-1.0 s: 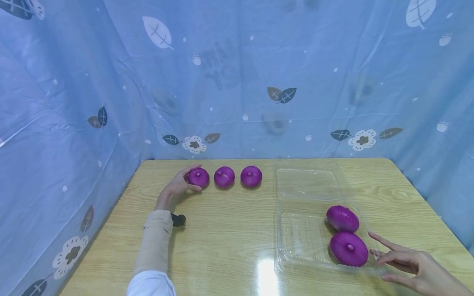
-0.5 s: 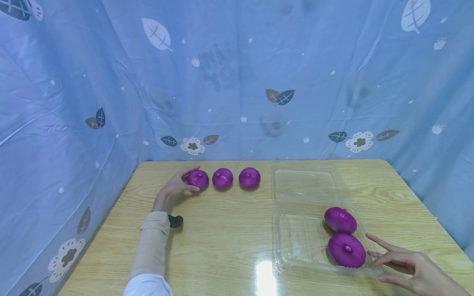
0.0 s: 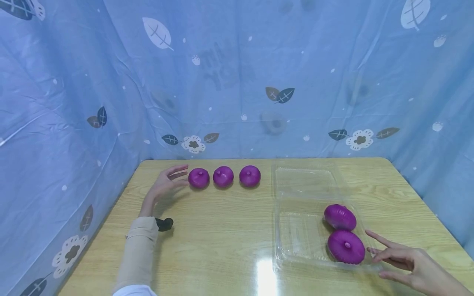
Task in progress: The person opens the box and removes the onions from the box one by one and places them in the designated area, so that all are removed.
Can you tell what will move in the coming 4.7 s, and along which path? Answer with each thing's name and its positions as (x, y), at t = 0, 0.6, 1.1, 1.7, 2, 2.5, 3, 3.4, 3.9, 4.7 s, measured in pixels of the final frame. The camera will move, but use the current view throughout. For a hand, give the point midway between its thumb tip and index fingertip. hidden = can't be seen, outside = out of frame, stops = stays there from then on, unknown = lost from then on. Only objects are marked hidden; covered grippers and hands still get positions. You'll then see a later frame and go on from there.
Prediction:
purple onion: (347, 247) (347, 247) (347, 247) (347, 247) (347, 247) (345, 247) (336, 246) (320, 233) (299, 216) (243, 204)
left hand: (188, 175) (215, 189) (280, 219) (340, 245) (345, 246) (345, 246) (341, 247) (329, 235) (305, 219) (249, 206)

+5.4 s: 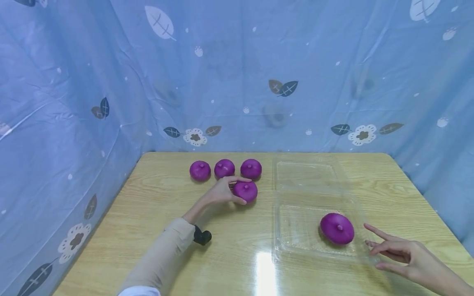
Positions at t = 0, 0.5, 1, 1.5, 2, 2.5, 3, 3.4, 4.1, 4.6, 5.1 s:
left hand: (249, 193) (254, 197) (252, 197) (251, 195) (251, 195) (251, 195) (249, 193) (243, 184) (314, 219) (328, 228) (333, 227)

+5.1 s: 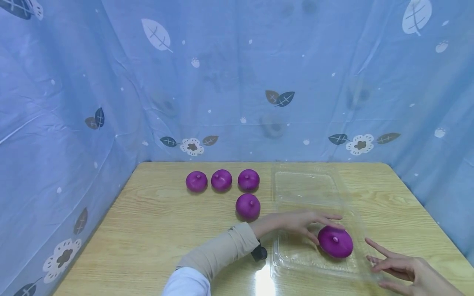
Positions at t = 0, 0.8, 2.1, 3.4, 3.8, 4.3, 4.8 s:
purple onion: (335, 242) (327, 238) (285, 217) (216, 214) (216, 207) stops
left hand: (333, 239) (331, 243) (298, 221) (226, 219) (225, 210) (223, 207) (222, 204)

